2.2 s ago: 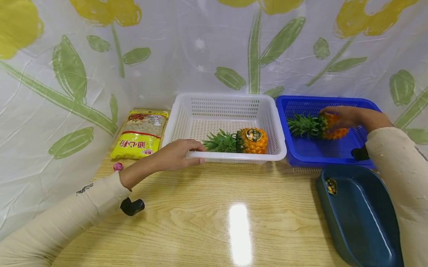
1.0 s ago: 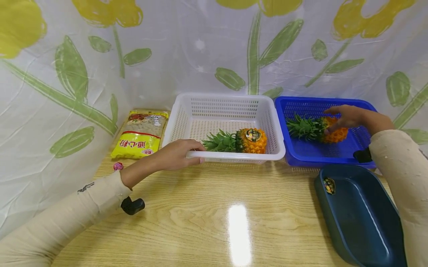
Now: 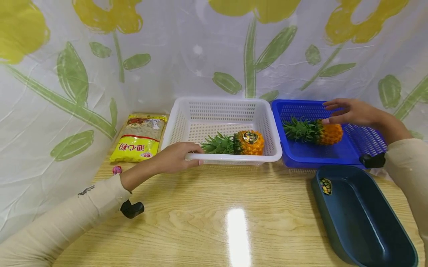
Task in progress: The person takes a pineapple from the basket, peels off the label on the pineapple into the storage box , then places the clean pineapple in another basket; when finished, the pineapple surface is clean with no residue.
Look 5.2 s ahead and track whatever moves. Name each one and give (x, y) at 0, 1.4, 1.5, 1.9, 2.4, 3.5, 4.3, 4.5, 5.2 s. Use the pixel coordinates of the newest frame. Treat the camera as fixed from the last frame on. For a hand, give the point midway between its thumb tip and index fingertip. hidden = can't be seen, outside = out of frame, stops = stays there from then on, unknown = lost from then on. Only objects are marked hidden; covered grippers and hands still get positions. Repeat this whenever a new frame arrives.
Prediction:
left hand: (199, 160) (186, 148) (183, 145) (171, 134) stops
right hand: (316, 113) (281, 117) (279, 119) (269, 122) (254, 124) (236, 131) (233, 137) stops

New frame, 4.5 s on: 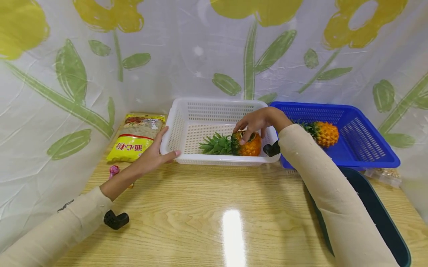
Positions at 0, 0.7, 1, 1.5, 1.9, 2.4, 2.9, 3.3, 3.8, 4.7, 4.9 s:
small orange pineapple with green crown: (236, 145) (235, 145) (236, 145) (236, 145) (237, 142) (238, 134) (244, 126) (246, 136) (247, 148) (242, 184) (239, 194)
round black and yellow label: (248, 137) hidden hidden hidden hidden (249, 120) (259, 119) (262, 128) (267, 141) (264, 176) (262, 186)
right hand: (232, 138) (232, 141) (232, 141) (231, 141) (232, 138) (235, 129) (240, 123) (242, 132) (245, 145) (241, 179) (239, 189)

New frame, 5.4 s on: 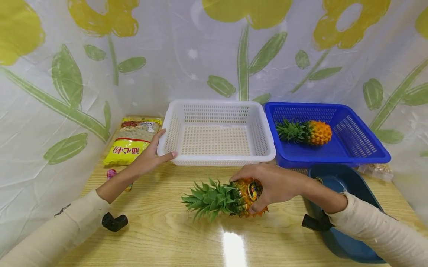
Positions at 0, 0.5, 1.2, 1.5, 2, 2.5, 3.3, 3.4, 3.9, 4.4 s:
round black and yellow label: (254, 191) (250, 196) (244, 196) stops
left hand: (167, 139) (166, 139) (167, 139) (165, 139) (163, 138) (181, 154) (208, 184) (210, 185) (217, 199) (216, 198)

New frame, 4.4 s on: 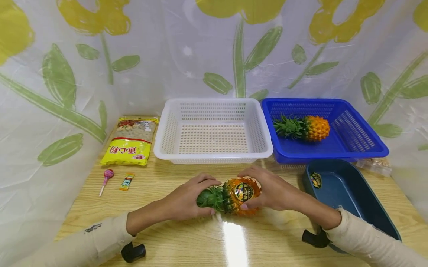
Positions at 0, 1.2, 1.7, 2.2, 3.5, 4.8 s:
round black and yellow label: (244, 192) (244, 192) (244, 193) (243, 194) (246, 191) (284, 186)
right hand: (234, 190) (237, 190) (238, 189) (239, 189) (245, 191) (276, 180)

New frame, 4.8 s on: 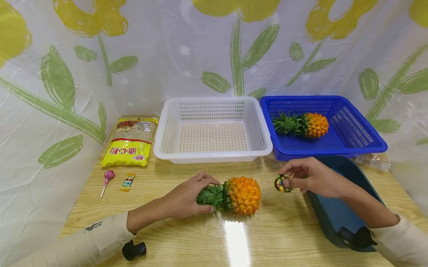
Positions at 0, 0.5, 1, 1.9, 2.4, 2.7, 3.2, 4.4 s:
round black and yellow label: (284, 183) (306, 179) (320, 178) (329, 191) stops
right hand: (275, 178) (294, 173) (310, 172) (320, 185) (320, 183) (321, 179) (317, 174) (276, 180)

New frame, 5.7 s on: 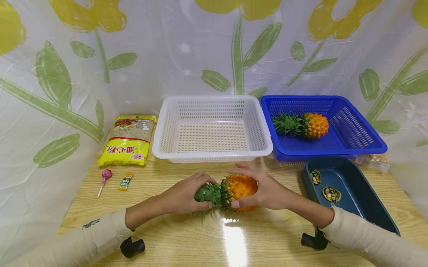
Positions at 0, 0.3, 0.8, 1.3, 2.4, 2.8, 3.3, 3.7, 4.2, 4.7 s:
small orange pineapple with green crown: (227, 194) (227, 193) (227, 192) (226, 192) (227, 192) (232, 195) (247, 192) (263, 190) (283, 177) (300, 156)
left hand: (210, 193) (210, 193) (210, 191) (210, 191) (208, 189) (206, 186) (204, 184) (201, 171) (196, 152) (196, 153)
right hand: (225, 186) (220, 192) (223, 194) (222, 192) (223, 193) (230, 195) (245, 192) (260, 187) (279, 174) (295, 154)

